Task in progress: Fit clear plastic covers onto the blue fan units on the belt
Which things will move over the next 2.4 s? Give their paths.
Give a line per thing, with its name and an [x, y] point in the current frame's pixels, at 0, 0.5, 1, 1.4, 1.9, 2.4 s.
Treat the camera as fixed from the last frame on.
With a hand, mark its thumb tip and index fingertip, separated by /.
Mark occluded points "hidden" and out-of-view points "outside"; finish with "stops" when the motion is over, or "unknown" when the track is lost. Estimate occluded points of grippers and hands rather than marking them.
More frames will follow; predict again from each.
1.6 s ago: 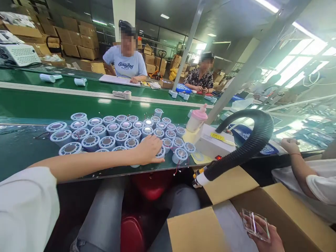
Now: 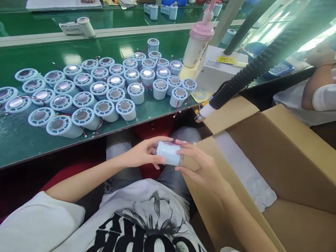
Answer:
blue fan unit with wires: [168, 153] [169, 159] stops
clear plastic cover: [173, 155] [173, 160] [174, 160] [174, 162] [174, 162] [172, 160]
left hand: [167, 162]/[174, 140] [165, 177]/[178, 144] unknown
right hand: [178, 166]/[175, 153] [180, 173]/[180, 151] [182, 163]/[181, 152] [184, 153]/[179, 157] [182, 146]/[170, 166] [177, 174]/[176, 149]

